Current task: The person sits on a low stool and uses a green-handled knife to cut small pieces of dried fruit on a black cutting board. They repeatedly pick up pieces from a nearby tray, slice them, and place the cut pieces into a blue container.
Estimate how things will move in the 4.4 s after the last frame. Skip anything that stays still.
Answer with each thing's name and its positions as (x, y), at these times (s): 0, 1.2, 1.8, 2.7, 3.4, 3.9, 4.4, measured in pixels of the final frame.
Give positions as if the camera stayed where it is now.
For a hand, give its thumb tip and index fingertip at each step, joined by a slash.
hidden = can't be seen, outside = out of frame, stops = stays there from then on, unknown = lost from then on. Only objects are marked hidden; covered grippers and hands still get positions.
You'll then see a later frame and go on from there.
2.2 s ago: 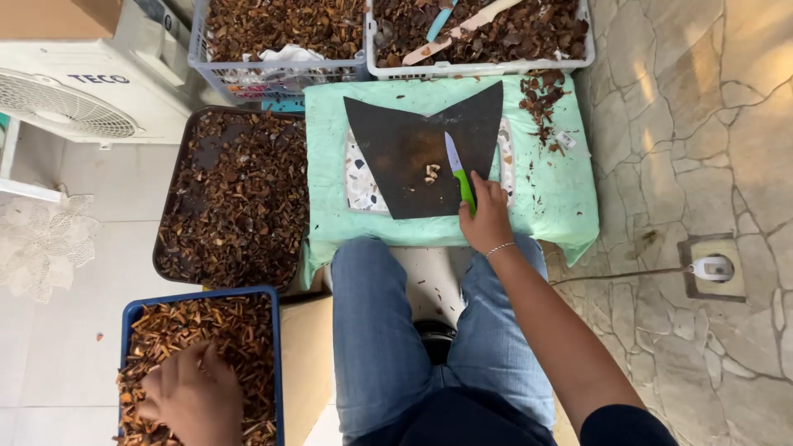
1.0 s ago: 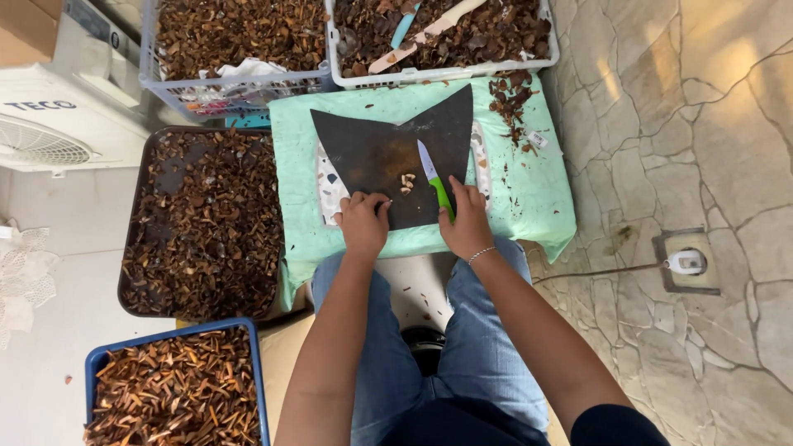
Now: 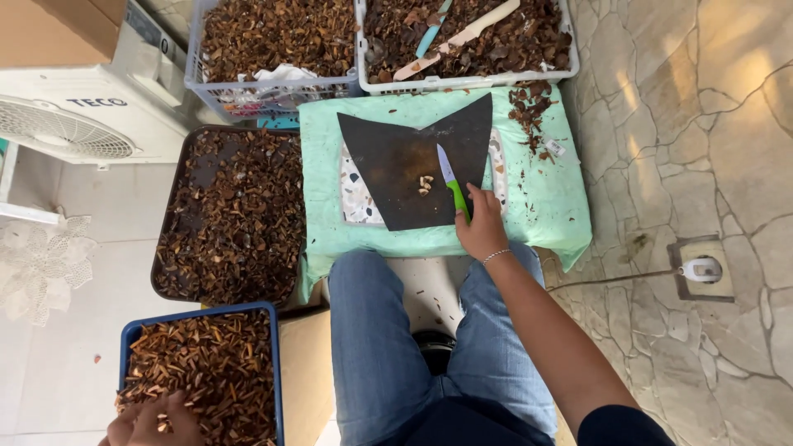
green-handled knife: (451, 182) (455, 182) (461, 192) (426, 210) (427, 210) (423, 210) (432, 207)
small dried fruit piece: hidden (418, 187) (395, 198) (407, 198) stops
left hand: (179, 396)/(170, 404) (414, 182)/(414, 181) (391, 201)/(389, 199) (401, 201)/(400, 201) stops
right hand: (459, 210)/(467, 184) (461, 210)/(464, 189) (461, 221)/(464, 194) (441, 235)/(428, 211) (442, 238)/(428, 211) (440, 238)/(426, 213) (446, 234)/(433, 207)

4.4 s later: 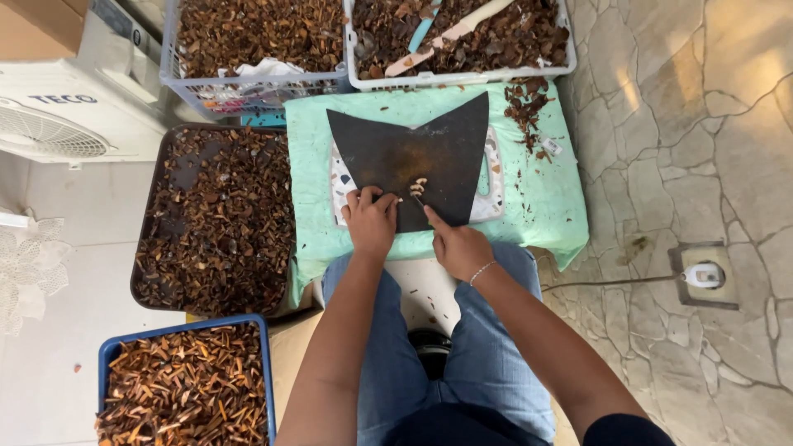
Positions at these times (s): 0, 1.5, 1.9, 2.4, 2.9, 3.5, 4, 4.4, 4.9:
left hand: (394, 203)/(393, 203) (393, 202)/(393, 203) (394, 202)/(392, 203) (393, 202)/(393, 204) (393, 203)/(391, 204) (392, 204)/(390, 206) (391, 210)/(401, 205) (385, 209)/(391, 185) (388, 206)/(385, 196)

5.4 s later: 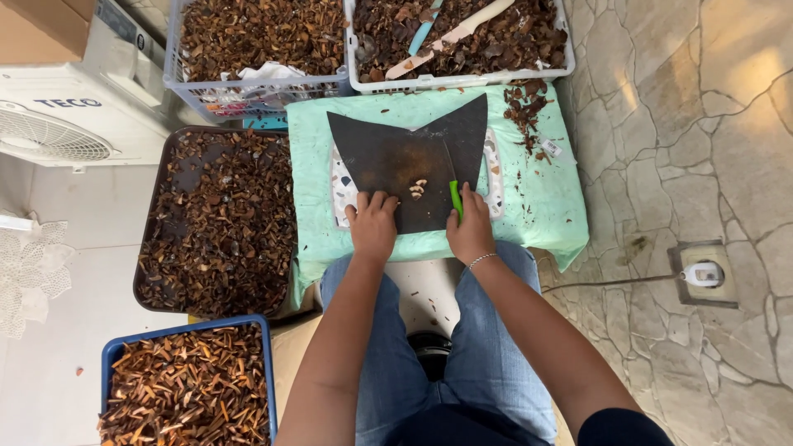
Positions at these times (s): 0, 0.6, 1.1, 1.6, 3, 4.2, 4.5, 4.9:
green-handled knife: (454, 181) (462, 182) (462, 185) (462, 185) (462, 185) (427, 214) stops
small dried fruit piece: (416, 196) (416, 196) (416, 196) (416, 196) (417, 195) (396, 202) stops
left hand: (392, 206)/(394, 204) (394, 204)/(393, 205) (390, 206)/(390, 206) (303, 292)/(300, 290) (418, 202)/(412, 196) (388, 207)/(390, 205) stops
right hand: (456, 214)/(465, 184) (452, 219)/(465, 187) (454, 219)/(467, 187) (455, 221)/(465, 190) (460, 216)/(465, 191) (438, 237)/(429, 208) (437, 239)/(426, 213) (438, 240)/(424, 215)

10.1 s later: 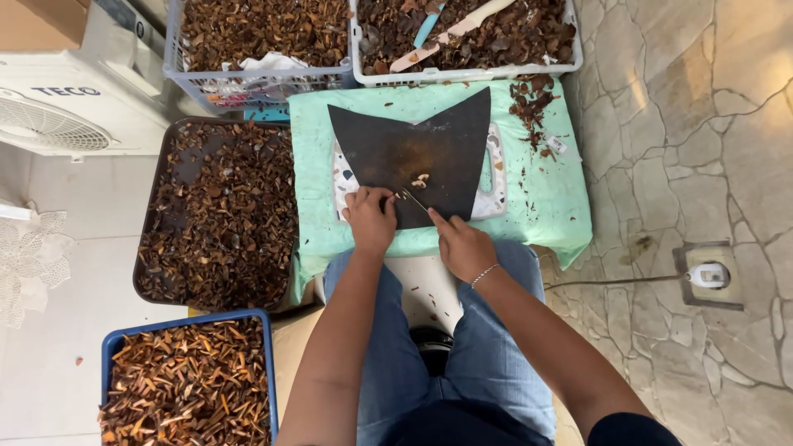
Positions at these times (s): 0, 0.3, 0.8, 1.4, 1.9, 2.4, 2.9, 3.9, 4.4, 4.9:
green-handled knife: (429, 211) (420, 217) (446, 197) (463, 176) (465, 177) (465, 177) (465, 177) (465, 177) (459, 183) (430, 206)
small dried fruit piece: hidden hidden hidden hidden (414, 184) (414, 184) (414, 184) (414, 184) (402, 195) (405, 192)
left hand: (389, 202)/(391, 200) (386, 209)/(398, 202) (391, 208)/(398, 192) (403, 200)/(398, 202) (393, 199)/(392, 202) (220, 355)/(225, 341) (190, 370)/(183, 372) (409, 188)/(408, 187) (390, 207)/(394, 201) (394, 216)/(403, 199)
right hand: (443, 237)/(427, 213) (440, 239)/(422, 218) (456, 222)/(451, 191) (451, 215)/(464, 184) (453, 215)/(466, 184) (450, 216)/(465, 185) (451, 215)/(465, 186) (455, 212)/(465, 184) (447, 216)/(454, 208) (442, 229)/(435, 207)

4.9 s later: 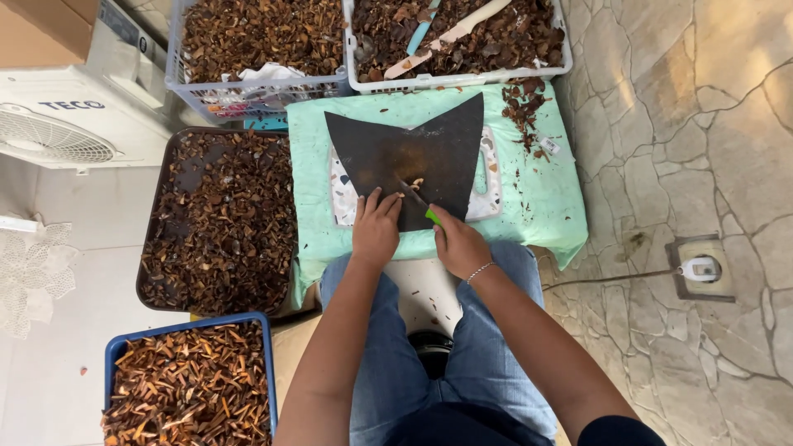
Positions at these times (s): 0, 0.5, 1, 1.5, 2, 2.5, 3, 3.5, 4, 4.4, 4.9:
green-handled knife: (426, 208) (425, 212) (425, 214) (424, 213) (421, 210) (431, 214) (455, 175) stops
left hand: (391, 219)/(400, 201) (391, 221)/(400, 198) (394, 227)/(399, 199) (393, 227)/(398, 199) (393, 222)/(400, 201) (392, 219)/(399, 202) (390, 212)/(400, 189) (395, 200)/(395, 199) (401, 195)/(396, 196) stops
right hand: (438, 230)/(431, 208) (435, 232)/(426, 210) (438, 234)/(426, 215) (440, 234)/(427, 215) (441, 236)/(425, 213) (446, 234)/(433, 214) (461, 206)/(456, 176) (451, 211)/(456, 180) stops

